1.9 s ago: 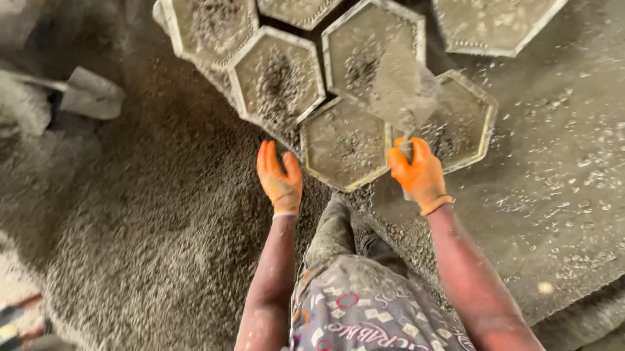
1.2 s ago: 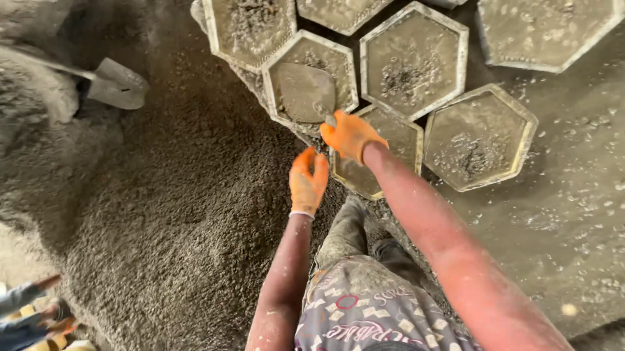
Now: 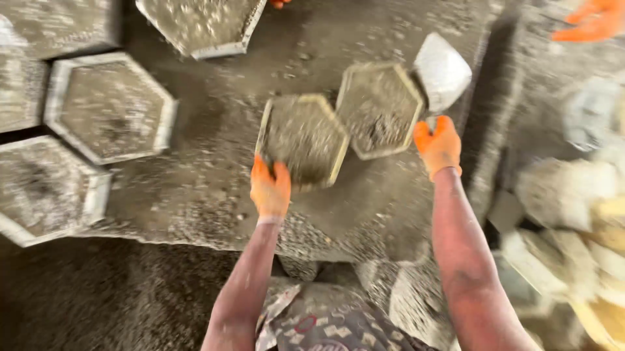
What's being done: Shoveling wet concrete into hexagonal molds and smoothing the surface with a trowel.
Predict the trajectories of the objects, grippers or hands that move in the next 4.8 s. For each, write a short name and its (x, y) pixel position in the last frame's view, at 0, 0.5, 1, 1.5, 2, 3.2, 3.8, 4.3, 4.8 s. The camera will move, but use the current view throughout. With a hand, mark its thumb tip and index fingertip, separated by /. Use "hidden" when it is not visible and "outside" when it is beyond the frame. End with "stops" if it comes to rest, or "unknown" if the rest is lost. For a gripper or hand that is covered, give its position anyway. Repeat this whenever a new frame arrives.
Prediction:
steel trowel: (441, 72) (516, 113) (516, 124) (478, 57) (468, 52) (359, 228) (284, 216) (174, 196) (428, 130)
yellowish hexagonal mold with concrete: (302, 141) (369, 110) stops
cream hexagonal mold with concrete: (379, 109) (537, 89) (537, 89) (537, 89) (537, 89) hidden hidden hidden hidden
left hand: (271, 164)/(266, 160) (327, 170)/(324, 167) (316, 253)/(312, 242) (295, 265)/(289, 253) (289, 260)/(283, 249) (181, 233)/(162, 223) (213, 222)/(191, 211) (179, 201)/(165, 188) (255, 224)/(250, 209)
right hand: (419, 127)/(434, 125) (487, 163)/(498, 158) (490, 165)/(488, 168) (461, 99)/(456, 109) (469, 84)/(466, 91) (367, 269)/(377, 259) (301, 249)/(311, 235) (205, 234)/(215, 228) (417, 189)/(419, 190)

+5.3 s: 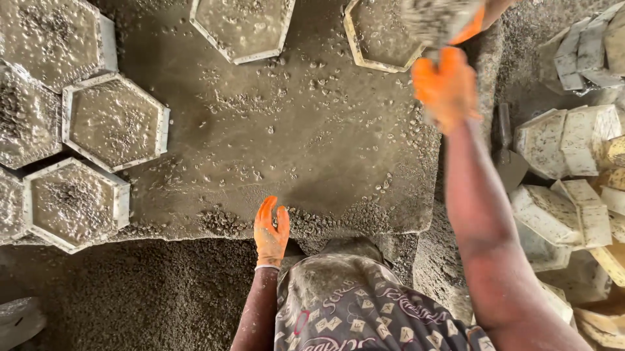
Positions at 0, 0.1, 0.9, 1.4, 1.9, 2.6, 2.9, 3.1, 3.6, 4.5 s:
steel trowel: (437, 20) (396, 25) (401, 24) (416, 83) (362, 191) (350, 113) (314, 68) (304, 72) (277, 107) (260, 131)
white hexagonal mold with concrete: (242, 23) (242, 23) (242, 23) (242, 23) (242, 23) (266, 86) (272, 101) stops
left hand: (282, 209)/(273, 198) (280, 208)/(272, 198) (279, 220)/(270, 209) (258, 256)/(254, 249) (220, 119)/(221, 128) (289, 124)/(294, 132) (280, 126)/(250, 111) (283, 118)/(254, 100) (274, 116)/(256, 100) (228, 327)/(222, 325)
right hand: (418, 67)/(430, 63) (409, 59)/(421, 64) (404, 59)/(412, 77) (420, 113)/(426, 130) (365, 225)/(370, 230) (351, 161)/(355, 166) (320, 117)/(329, 115) (303, 122)/(314, 118) (280, 159)/(286, 158) (276, 183)/(284, 190)

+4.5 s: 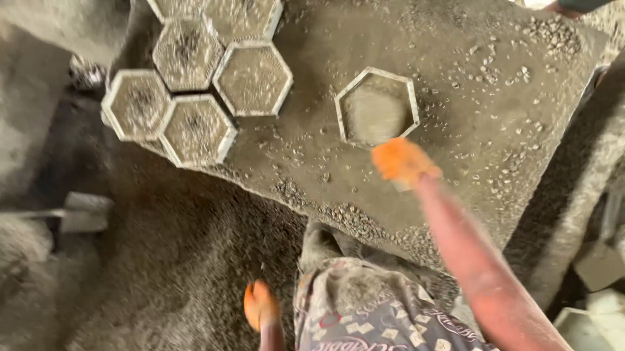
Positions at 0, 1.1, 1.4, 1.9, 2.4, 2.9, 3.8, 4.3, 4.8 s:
steel trowel: (374, 115) (437, 200) (437, 205) (486, 221) (477, 227) (465, 226) (439, 164) (377, 97) (369, 124)
white hexagonal mold with concrete: (253, 78) (249, 71) (258, 82) (410, 155) (444, 138) (469, 127) (486, 136) stops
yellowish hexagonal mold with concrete: (338, 45) (338, 45) (338, 45) (338, 45) (338, 45) (338, 45) (343, 94) (349, 134) (349, 134)
left hand: (260, 281)/(254, 279) (263, 98)/(266, 110) (275, 112)/(277, 120) (412, 186)/(409, 198) (371, 148)/(369, 157) (452, 150)/(427, 142) (349, 124)/(348, 132) (367, 160)/(343, 140) (364, 151)/(342, 131)
right hand: (368, 164)/(372, 174) (430, 238)/(431, 241) (430, 243)/(431, 249) (471, 253)/(468, 256) (465, 261)/(463, 263) (449, 262)/(447, 266) (425, 204)/(426, 211) (391, 136)/(402, 133) (366, 170)/(375, 167)

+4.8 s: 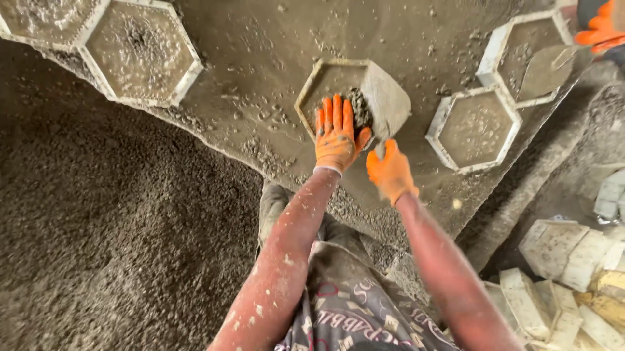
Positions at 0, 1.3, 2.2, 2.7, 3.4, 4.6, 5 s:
steel trowel: (385, 100) (380, 124) (451, 240) (372, 195) (363, 178) (371, 109) (437, 172)
left hand: (366, 128)/(344, 99) (230, 223)/(212, 219) (342, 186)/(332, 167) (353, 188)/(343, 167) (325, 157)/(323, 139) (300, 132)/(288, 120) (333, 106)/(326, 90)
right hand: (371, 153)/(378, 150) (381, 168)/(381, 169) (437, 274)/(435, 277) (381, 230)/(381, 228) (377, 222)/(371, 220) (373, 149)/(374, 160) (427, 212)/(423, 217)

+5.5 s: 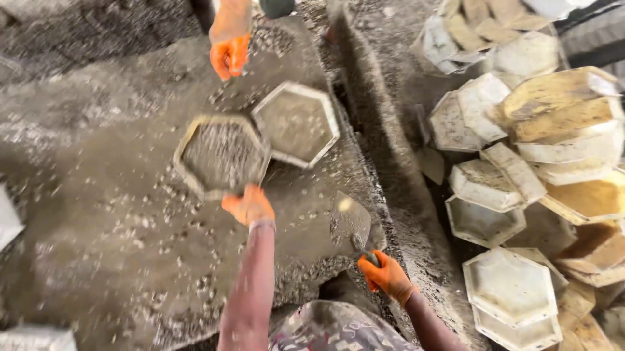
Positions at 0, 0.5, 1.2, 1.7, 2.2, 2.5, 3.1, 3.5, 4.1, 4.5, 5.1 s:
steel trowel: (350, 224) (297, 243) (259, 260) (272, 254) (286, 216) (221, 204) (226, 230) (224, 244) outside (238, 231) (221, 258)
yellowish hexagonal mold with concrete: (222, 156) (223, 127) stops
grey-white hexagonal mold with concrete: (8, 216) (8, 216) outside (142, 256) (210, 250) (211, 248) (211, 248) (211, 248) (211, 248) (211, 248) (205, 260)
left hand: (250, 184)/(235, 191) (153, 224)/(157, 220) outside (180, 274)/(182, 280) (202, 306)/(193, 309) (209, 291)/(176, 288) (207, 267)/(179, 263) (193, 275)/(170, 272) outside outside (191, 312)/(183, 309)
right hand: (359, 263)/(360, 264) (299, 286)/(308, 287) (256, 301)/(271, 294) (295, 291)/(306, 284) (298, 273)/(303, 269) (239, 255)/(249, 250) (240, 282)/(248, 269) (230, 311)/(237, 302) outside (260, 291)/(261, 282) (255, 300)/(263, 294)

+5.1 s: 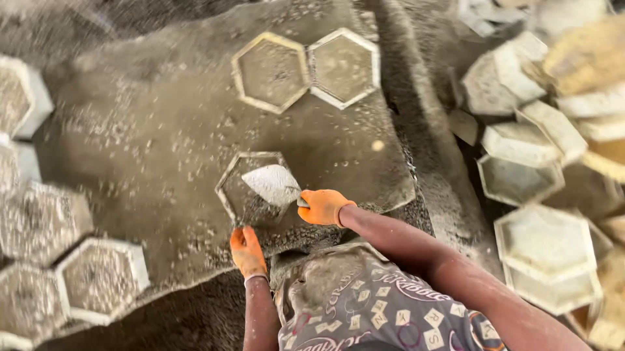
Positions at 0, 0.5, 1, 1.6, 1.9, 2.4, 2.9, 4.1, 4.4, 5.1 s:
steel trowel: (271, 184) (374, 167) (362, 164) (357, 163) (355, 162) (357, 152) stops
empty yellow hexagonal mold: (586, 54) (586, 54) (586, 54) (586, 54) hidden hidden hidden hidden (581, 68) outside
left hand: (246, 226)/(237, 226) (243, 213)/(237, 215) (245, 209)/(233, 213) (243, 207)/(231, 211) (245, 206)/(233, 210) (345, 190)/(334, 176) (393, 165)/(379, 152) (422, 109)/(415, 95) (425, 112)/(417, 99) (423, 114)/(415, 100)
right hand: (304, 206)/(311, 203) (373, 198)/(376, 202) (367, 195)/(370, 198) (364, 193)/(367, 195) (363, 192)/(369, 191) (455, 166)/(467, 162) (484, 123)/(491, 119) unknown

